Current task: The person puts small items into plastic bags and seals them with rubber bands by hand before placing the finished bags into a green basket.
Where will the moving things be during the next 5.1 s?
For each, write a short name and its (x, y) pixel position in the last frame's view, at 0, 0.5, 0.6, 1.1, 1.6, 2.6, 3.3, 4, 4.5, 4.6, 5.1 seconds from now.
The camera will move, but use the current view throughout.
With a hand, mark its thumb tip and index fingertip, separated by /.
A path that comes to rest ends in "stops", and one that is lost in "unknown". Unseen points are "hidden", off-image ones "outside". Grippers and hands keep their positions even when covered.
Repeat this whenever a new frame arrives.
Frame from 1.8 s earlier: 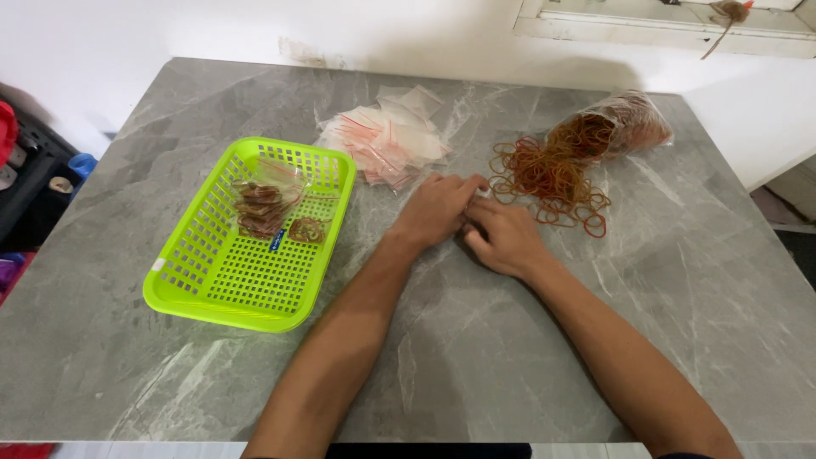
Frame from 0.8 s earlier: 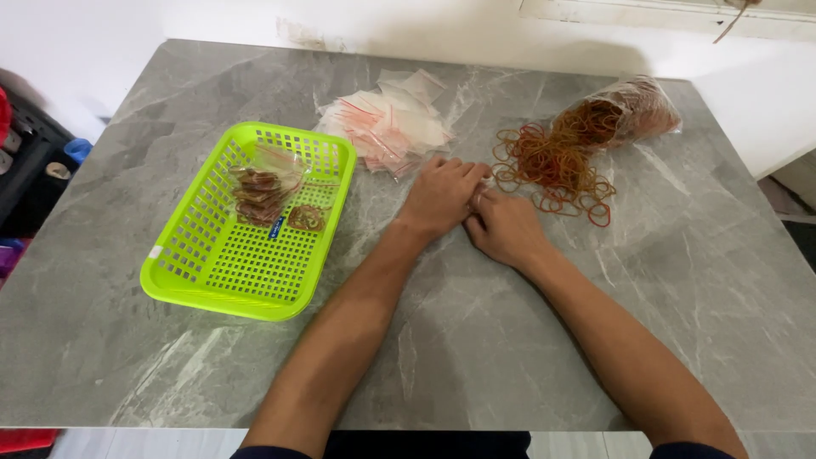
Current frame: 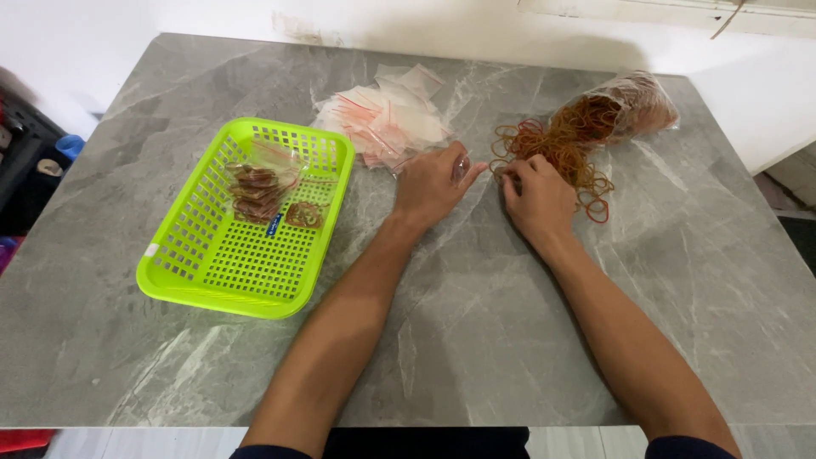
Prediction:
small clear zip bag: (459, 168) (462, 169) (462, 170) (468, 178) (470, 187) hidden hidden (464, 169) (469, 173) stops
left hand: (484, 167)/(461, 167) (485, 167)/(464, 169) (485, 171)/(465, 172) (487, 178)/(468, 176) (476, 187)/(471, 176) (472, 195)/(484, 175) (477, 196)/(488, 181) (473, 166)/(464, 165) (474, 168)/(467, 169) stops
right hand: (507, 179)/(509, 174) (516, 167)/(522, 175) (514, 166)/(519, 171) (499, 174)/(495, 171) (477, 201)/(470, 191) (471, 215)/(467, 208) (472, 214)/(472, 211) (496, 186)/(490, 159) (503, 183)/(505, 181) (505, 181)/(508, 178) (498, 178)/(506, 182)

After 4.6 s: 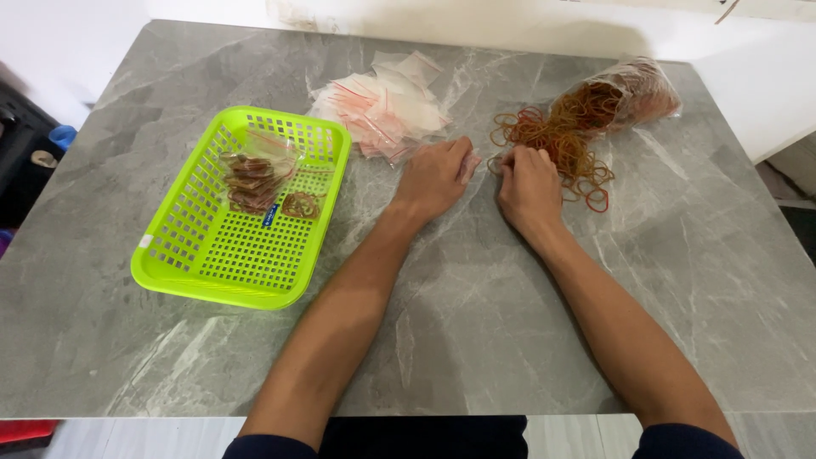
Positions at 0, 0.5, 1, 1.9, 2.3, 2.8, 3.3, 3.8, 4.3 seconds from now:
brown rubber band: (497, 163) (499, 160) (498, 159) (484, 161) (476, 164) (477, 170) hidden hidden hidden
left hand: (471, 158)/(465, 161) (474, 161)/(468, 162) (475, 154)/(486, 144) (483, 157)/(481, 159) (476, 153)/(475, 154) (476, 150)/(469, 161) (469, 143)/(460, 153) (478, 160)/(468, 167) (472, 155)/(471, 160)
right hand: (504, 170)/(507, 167) (497, 167)/(505, 172) (505, 156)/(503, 151) (485, 166)/(485, 156) (475, 172)/(474, 165) (480, 177)/(483, 174) (461, 199)/(457, 198) (506, 157)/(493, 133) (462, 183)/(469, 159)

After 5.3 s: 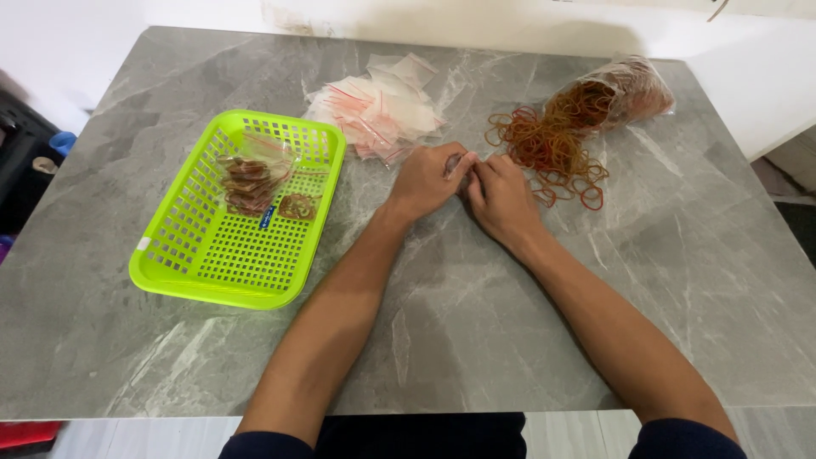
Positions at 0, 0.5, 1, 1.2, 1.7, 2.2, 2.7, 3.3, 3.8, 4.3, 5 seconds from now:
small clear zip bag: (454, 164) (457, 168) (452, 161) (460, 166) (460, 168) (463, 172) (463, 172) (461, 163) (466, 171) (467, 182) (463, 178)
left hand: (472, 155)/(465, 166) (474, 159)/(465, 170) (470, 151)/(465, 159) (477, 159)/(476, 159) (474, 166)/(473, 162) (475, 169)/(471, 168) (473, 163)/(473, 164) (478, 170)/(462, 161) (470, 169)/(469, 155) (464, 184)/(477, 152) (465, 175)/(473, 157)
right hand: (470, 177)/(470, 174) (468, 183)/(475, 178) (483, 163)/(483, 179) (500, 149)/(490, 177) (486, 168)/(479, 161) (481, 171)/(479, 162) (480, 154)/(473, 153) (478, 165)/(477, 156) (478, 166)/(483, 160) (464, 199)/(461, 192) (470, 197)/(461, 184)

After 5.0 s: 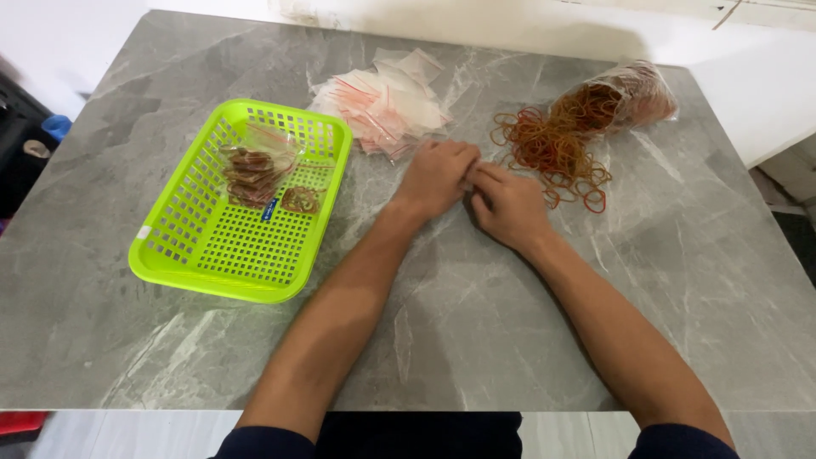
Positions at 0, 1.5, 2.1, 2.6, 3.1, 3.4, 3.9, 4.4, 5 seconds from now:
small clear zip bag: (469, 176) (461, 155) (472, 164) (477, 166) (474, 177) (472, 184) hidden hidden (463, 153)
brown rubber band: hidden (578, 146) (498, 154) (492, 163) hidden hidden hidden hidden hidden
left hand: (471, 173)/(479, 156) (467, 154)/(455, 154) (484, 162)/(478, 151) (495, 174)/(484, 157) (484, 167)/(476, 159) (471, 184)/(480, 158) (471, 181)/(483, 158) (472, 185)/(484, 164) (468, 153)/(461, 149)
right hand: (475, 195)/(467, 182) (576, 147)/(578, 143) (508, 158)/(511, 159) (500, 170)/(494, 163) (489, 171)/(480, 171) (475, 193)/(470, 185) (471, 202)/(474, 197) (473, 205)/(476, 201) (495, 175)/(511, 157)

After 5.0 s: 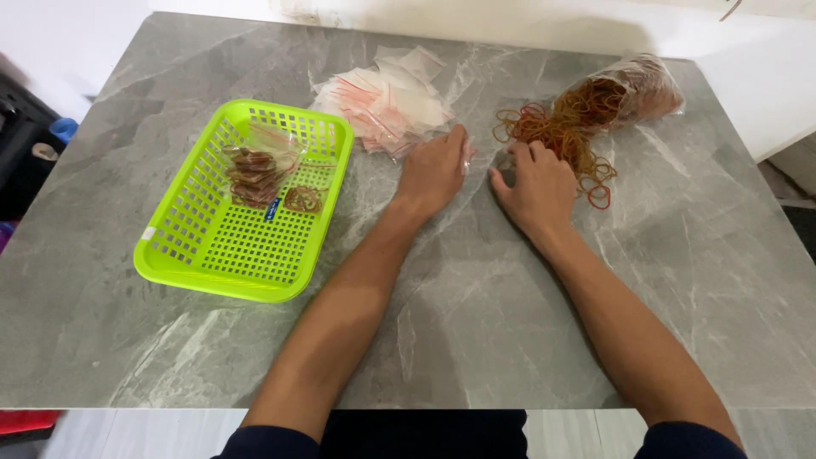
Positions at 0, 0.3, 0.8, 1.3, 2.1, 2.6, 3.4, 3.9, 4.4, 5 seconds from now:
small clear zip bag: (464, 150) (465, 152) (464, 156) (467, 170) (470, 170) (469, 173) (463, 159) (460, 158) (474, 173) hidden
brown rubber band: (504, 161) (493, 165) (477, 167) (480, 165) (482, 165) (479, 168) hidden hidden hidden hidden
left hand: (469, 150)/(462, 147) (470, 150)/(459, 150) (466, 155)/(463, 148) (459, 170)/(467, 159) (464, 175)/(473, 164) (473, 177)/(474, 176) (482, 170)/(475, 168) (481, 168)/(483, 168) (475, 175)/(476, 165) (478, 180)/(487, 162)
right hand: (496, 172)/(512, 154) (492, 175)/(494, 173) (479, 181)/(485, 166) (485, 175)/(488, 175) (484, 175)/(486, 173) (486, 173)/(486, 168) (490, 175)/(484, 167) (487, 169)/(485, 162) (488, 169)/(484, 165) (475, 199)/(480, 198)

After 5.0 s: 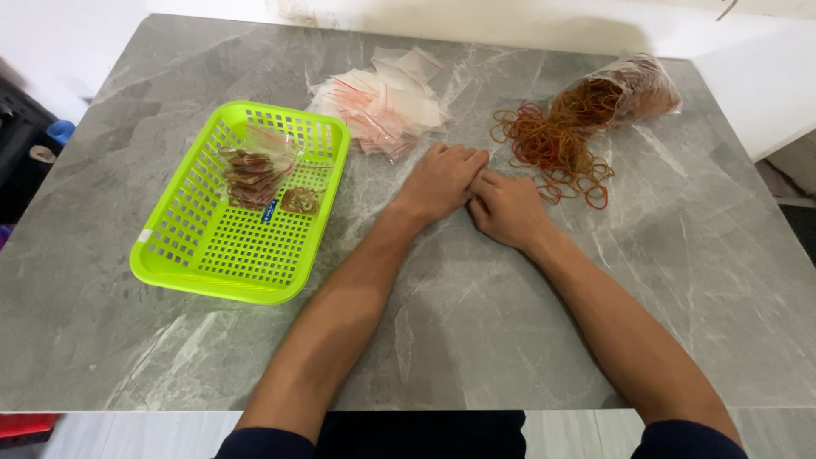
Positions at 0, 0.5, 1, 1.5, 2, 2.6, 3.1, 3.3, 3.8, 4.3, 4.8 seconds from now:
small clear zip bag: hidden hidden hidden (481, 171) (484, 154) (480, 154) (478, 155) (480, 159) (478, 156) (476, 166) (475, 163)
left hand: (476, 180)/(485, 162) (473, 181)/(487, 157) (472, 181)/(483, 153) (475, 182)/(492, 150) (471, 128)/(482, 137) (486, 169)/(486, 150) (482, 166)/(486, 155) (482, 170)/(487, 158) (483, 163)/(485, 157) (482, 174)/(487, 164) (486, 168)/(488, 164)
right hand: (473, 199)/(478, 198) (474, 199)/(473, 196) (474, 195)/(475, 191) (468, 198)/(476, 194) (492, 158)/(491, 151) (493, 163)/(486, 158) (496, 162)/(486, 152) (493, 174)/(480, 160) (493, 163)/(484, 152) (477, 183)/(472, 161) (477, 171)/(470, 163)

